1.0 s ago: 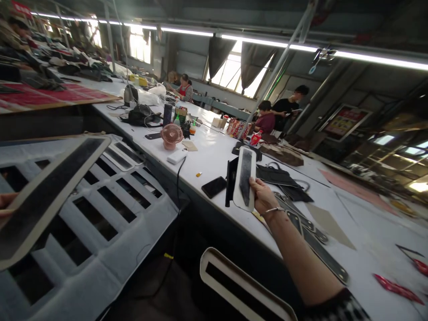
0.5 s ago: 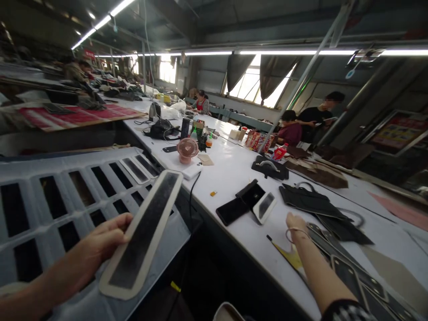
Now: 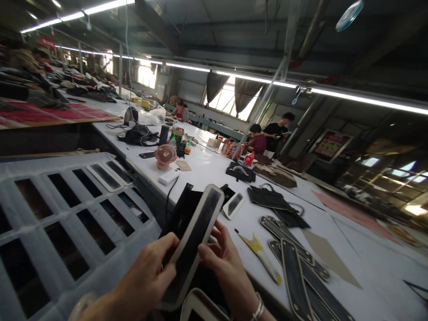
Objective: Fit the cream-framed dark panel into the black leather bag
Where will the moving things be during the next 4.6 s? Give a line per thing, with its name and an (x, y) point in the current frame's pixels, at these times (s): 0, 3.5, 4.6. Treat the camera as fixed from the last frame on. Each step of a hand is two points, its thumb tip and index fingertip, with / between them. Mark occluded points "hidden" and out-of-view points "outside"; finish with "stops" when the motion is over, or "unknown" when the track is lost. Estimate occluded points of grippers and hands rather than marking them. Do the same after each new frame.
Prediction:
long cream-framed dark panel: (194, 243) outside outside
black leather bag with cream rim: (203, 309) outside outside
left hand: (176, 262)/(179, 263) (182, 301)/(194, 301) (182, 299)/(195, 298)
right hand: (202, 240)/(211, 220) outside/(223, 316) outside

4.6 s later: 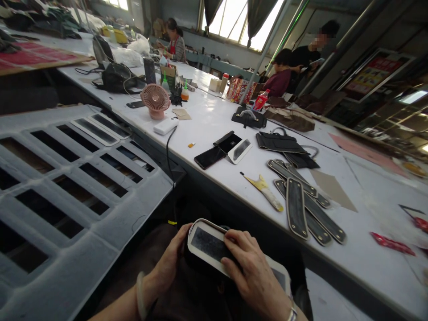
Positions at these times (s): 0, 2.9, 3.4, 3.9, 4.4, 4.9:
long cream-framed dark panel: (234, 259) (228, 254) (226, 256) (222, 251) (221, 257) (223, 259)
black leather bag with cream rim: (214, 277) (232, 269) (229, 277) (223, 275) stops
left hand: (189, 227)/(200, 226) outside/(299, 305) outside/(290, 309) (283, 305)/(286, 309) (286, 270)/(296, 284) (284, 269)/(285, 279)

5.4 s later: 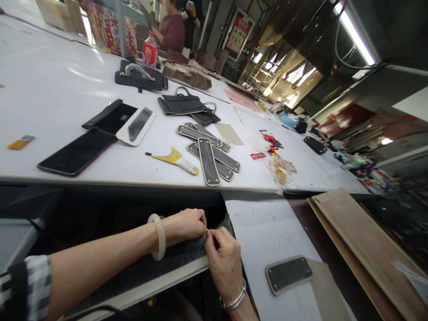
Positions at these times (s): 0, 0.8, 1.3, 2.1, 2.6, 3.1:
left hand: (200, 232)/(204, 230) (202, 232)/(206, 225) (205, 234)/(211, 234) (203, 235)/(213, 242) stops
right hand: (209, 232)/(203, 243) (207, 229)/(203, 240) (208, 229)/(202, 237) (210, 253)/(206, 249) (210, 251)/(206, 247) (211, 254)/(206, 246)

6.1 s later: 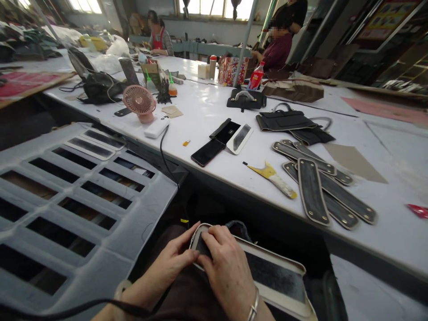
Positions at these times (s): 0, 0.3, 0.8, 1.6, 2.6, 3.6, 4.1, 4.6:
long cream-framed dark panel: (253, 270) (254, 270) (251, 268) (249, 269) (250, 266) (251, 272) (244, 265) (242, 265)
black leather bag with cream rim: (244, 290) (245, 289) (243, 289) (242, 289) (244, 280) (245, 287) (235, 277) (243, 295)
left hand: (199, 251)/(202, 223) (193, 237)/(202, 225) (193, 230)/(207, 234) (193, 231)/(210, 236) (197, 234)/(206, 227) (190, 229)/(208, 232) unknown
right hand: (206, 255)/(198, 241) (204, 256)/(198, 240) (205, 254)/(195, 243) (202, 252)/(190, 243) (204, 251)/(194, 243) (215, 262)/(186, 245) (206, 260)/(185, 242) (262, 242)/(250, 225)

